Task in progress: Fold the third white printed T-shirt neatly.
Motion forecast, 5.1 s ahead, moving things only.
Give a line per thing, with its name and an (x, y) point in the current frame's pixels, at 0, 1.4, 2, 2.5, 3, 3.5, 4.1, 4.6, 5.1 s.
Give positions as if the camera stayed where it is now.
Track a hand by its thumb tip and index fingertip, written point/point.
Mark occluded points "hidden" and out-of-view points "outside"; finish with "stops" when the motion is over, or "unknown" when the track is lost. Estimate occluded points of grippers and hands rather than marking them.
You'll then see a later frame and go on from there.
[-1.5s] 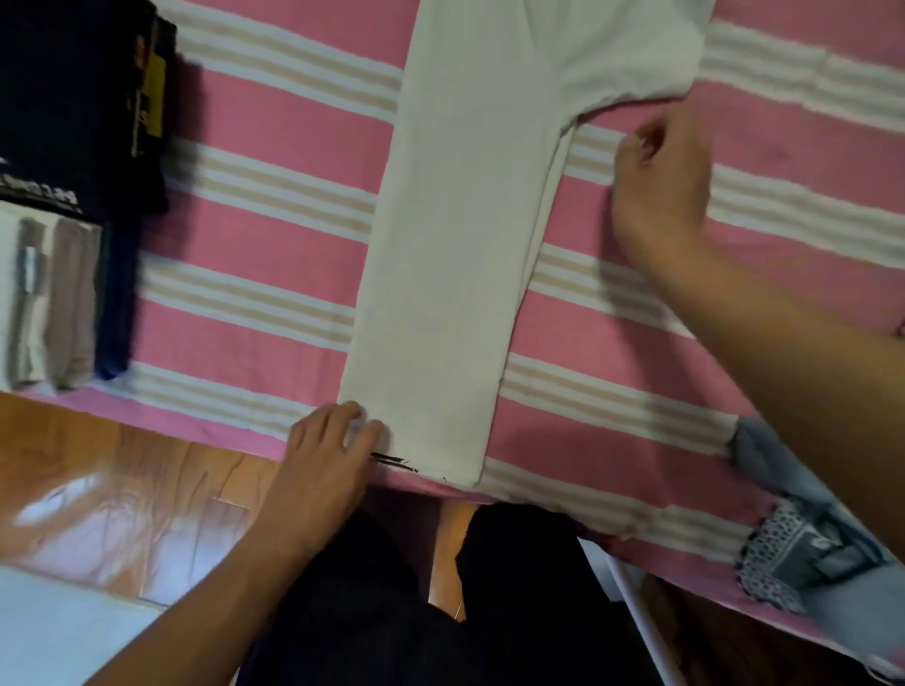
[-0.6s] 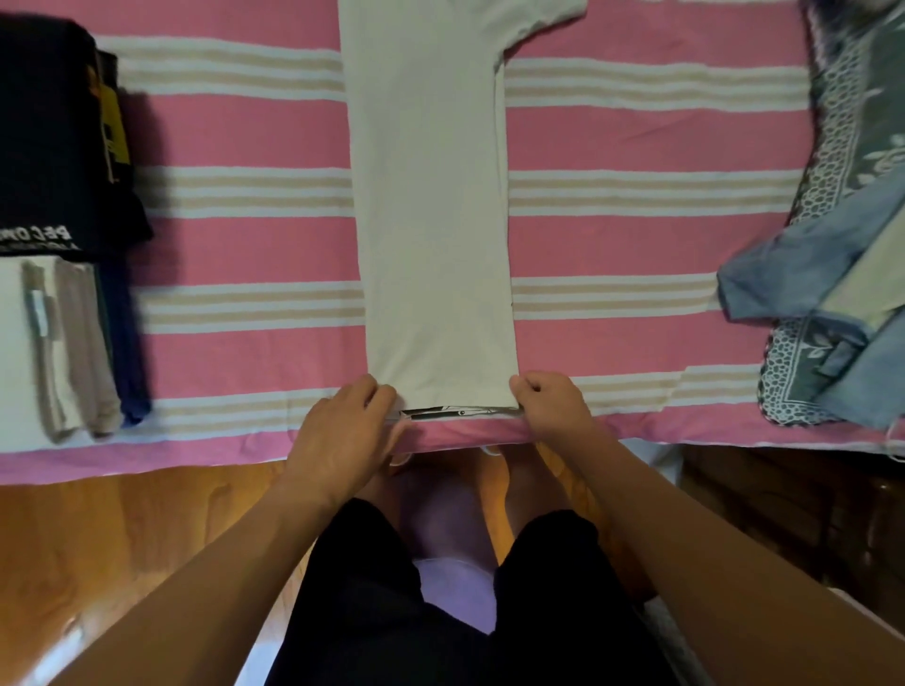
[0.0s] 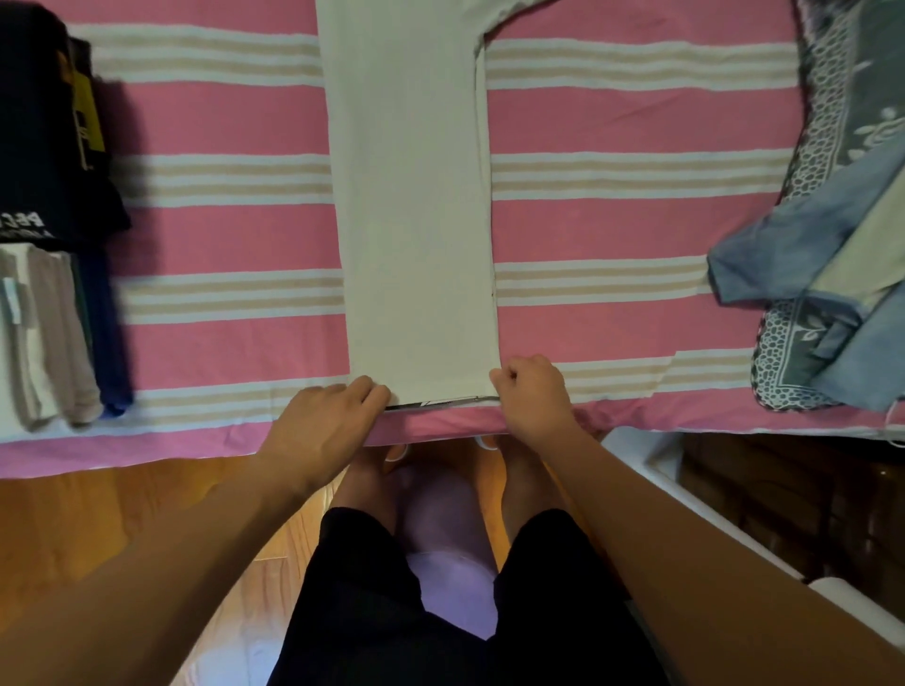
white printed T-shirt: (410, 113) (405, 65) (416, 33) (414, 48) (402, 67) (403, 78) (401, 78) (401, 78) (409, 156)
left hand: (350, 424)/(370, 407) outside outside outside (379, 20)/outside outside outside outside (323, 55)/(326, 59)
right hand: (500, 368)/(506, 393) outside outside outside outside outside outside outside (476, 52)/(484, 47)

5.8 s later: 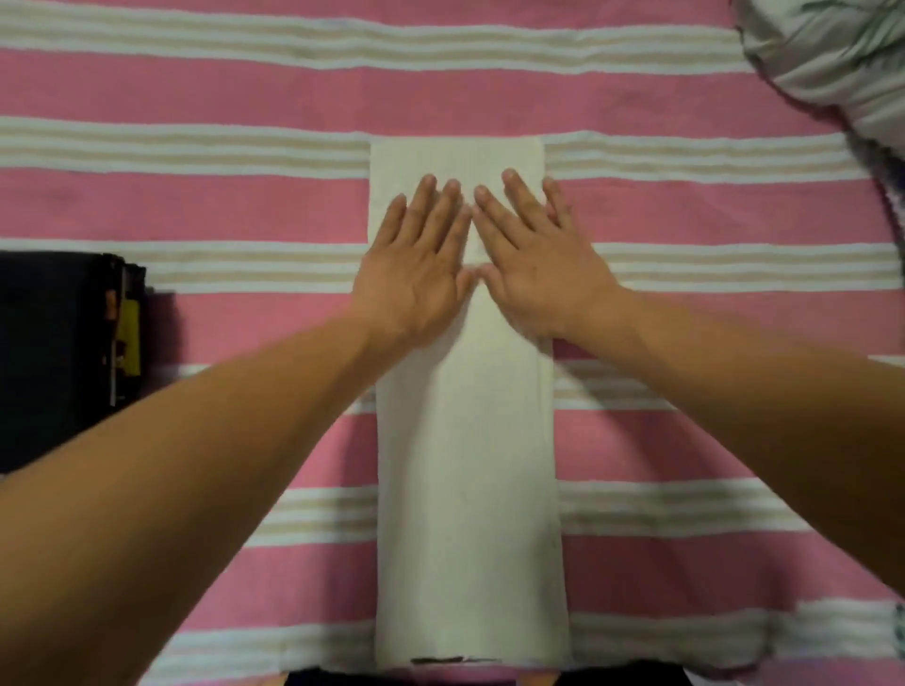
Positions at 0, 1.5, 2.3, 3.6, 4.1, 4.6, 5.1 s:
white printed T-shirt: (467, 396) (467, 419) (472, 495) (489, 484) outside (45, 541) outside
left hand: (475, 263)/(459, 203) (416, 654)/(421, 595) (386, 503)/(376, 460) (390, 496)/(399, 509) outside outside outside
right hand: (485, 264)/(486, 205) (511, 685)/(493, 599) (570, 498)/(552, 462) (518, 514)/(512, 502) outside (141, 648)/(137, 660) outside

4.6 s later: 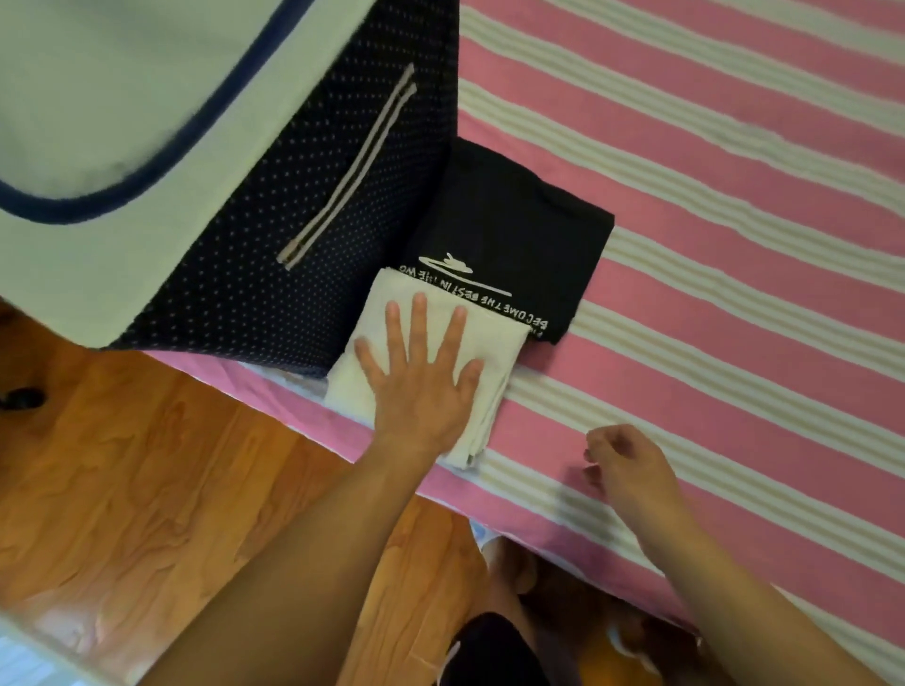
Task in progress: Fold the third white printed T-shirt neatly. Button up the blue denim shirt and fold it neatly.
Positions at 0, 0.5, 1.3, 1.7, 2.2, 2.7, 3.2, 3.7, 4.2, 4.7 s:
white printed T-shirt: (431, 365) (418, 355) (437, 346) stops
blue denim shirt: outside outside outside outside outside (778, 498) (709, 478) (793, 526) outside hidden
left hand: (469, 360)/(449, 311) (493, 383)/(463, 341) outside outside outside (611, 530)/(616, 552) (758, 452)/(750, 440) (786, 585)/(784, 553) unknown
right hand: (591, 439)/(584, 444) (760, 515)/(744, 525) outside outside outside outside (880, 320)/(887, 309) (848, 481)/(869, 454) unknown

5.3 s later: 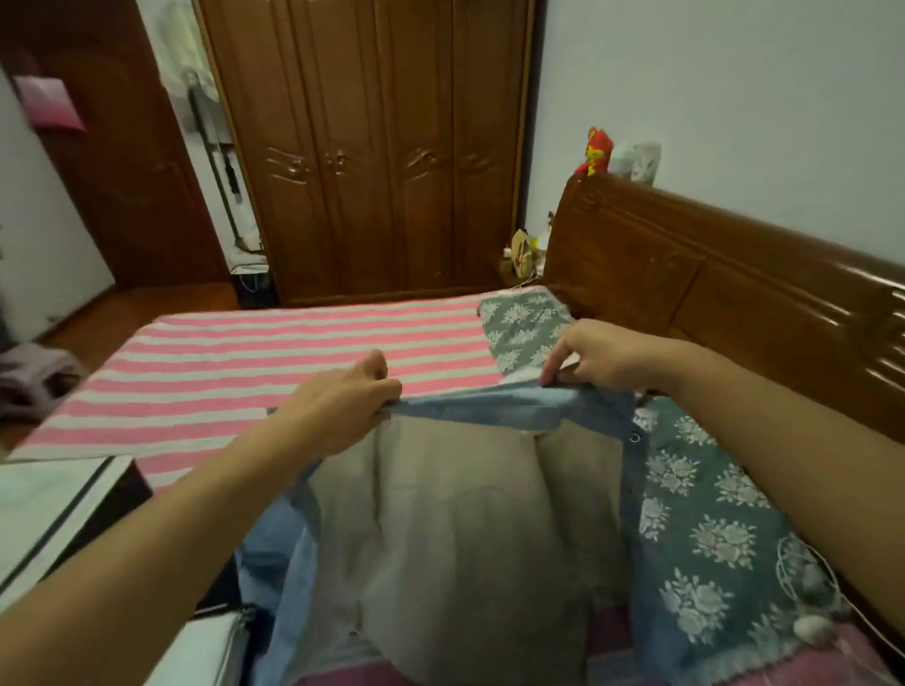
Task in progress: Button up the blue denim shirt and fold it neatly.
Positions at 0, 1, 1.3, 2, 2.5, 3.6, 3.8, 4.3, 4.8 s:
blue denim shirt: (460, 537) (412, 571) (455, 478) (511, 399) (447, 527) outside outside outside (440, 681)
left hand: (392, 416)/(396, 400) (326, 494)/(326, 474) (307, 287)/(310, 292) (318, 82)/(358, 72) (400, 361)/(418, 361) outside outside (411, 641)/(403, 652) (398, 582)/(396, 578)
right hand: (557, 378)/(540, 389) (527, 472)/(518, 469) (548, 277)/(568, 284) (643, 109)/(625, 89) (467, 345)/(458, 345) outside outside (449, 603)/(445, 588) (469, 594)/(463, 583)

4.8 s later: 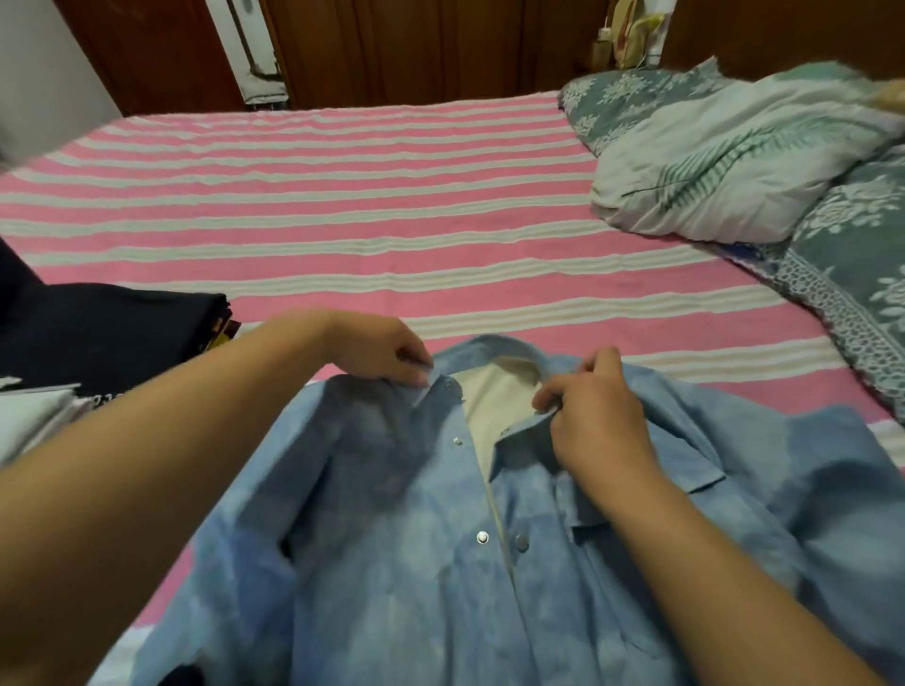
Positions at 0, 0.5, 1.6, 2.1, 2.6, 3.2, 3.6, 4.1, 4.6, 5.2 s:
blue denim shirt: (502, 552) (511, 581) (502, 603) (499, 604) (499, 614) (498, 610) (504, 605) (508, 602) (510, 507) (511, 532)
left hand: (424, 377)/(422, 377) (410, 425)/(421, 417) (433, 433)/(447, 434) (428, 420)/(440, 422) (432, 418)/(442, 422) (438, 413)/(439, 428) (453, 442)/(467, 445) (377, 496)/(388, 479) (438, 375)/(430, 326) (507, 504)/(499, 449)
right hand: (569, 406)/(556, 387) (540, 359)/(558, 322) (453, 436)/(445, 419) (459, 433)/(450, 401) (452, 429)/(447, 413) (450, 458)/(430, 424) (486, 467)/(450, 450) (561, 344)/(558, 353) (502, 317)/(501, 297) (501, 410)/(496, 411)

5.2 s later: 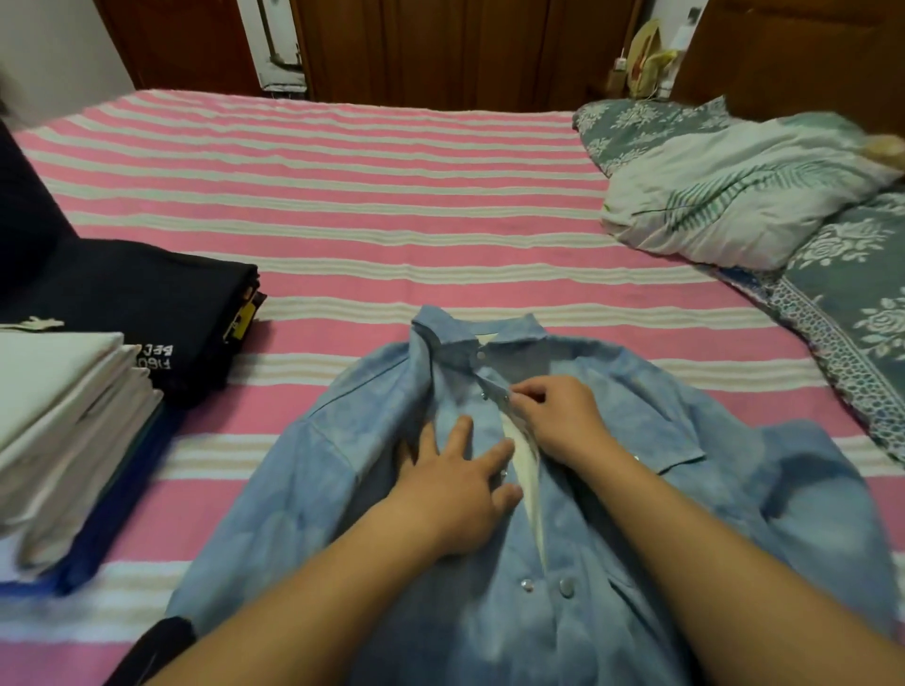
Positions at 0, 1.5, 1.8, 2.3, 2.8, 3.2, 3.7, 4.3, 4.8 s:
blue denim shirt: (516, 509) (512, 514) (510, 516) (505, 537) (509, 548) (506, 552) (507, 556) (508, 563) (515, 512)
left hand: (517, 481)/(509, 433) (489, 510)/(483, 445) (488, 509)/(482, 446) (515, 585)/(511, 502) (534, 645)/(524, 529) (490, 652)/(503, 580) (481, 645)/(504, 571) (487, 661)/(491, 605) (278, 327)/(277, 325)
right hand: (513, 398)/(507, 399) (490, 414)/(481, 408) (485, 418)/(473, 407) (572, 533)/(554, 461) (541, 516)/(505, 484) (530, 526)/(520, 488) (526, 497)/(533, 495) (513, 529)/(501, 544) (716, 320)/(709, 319)

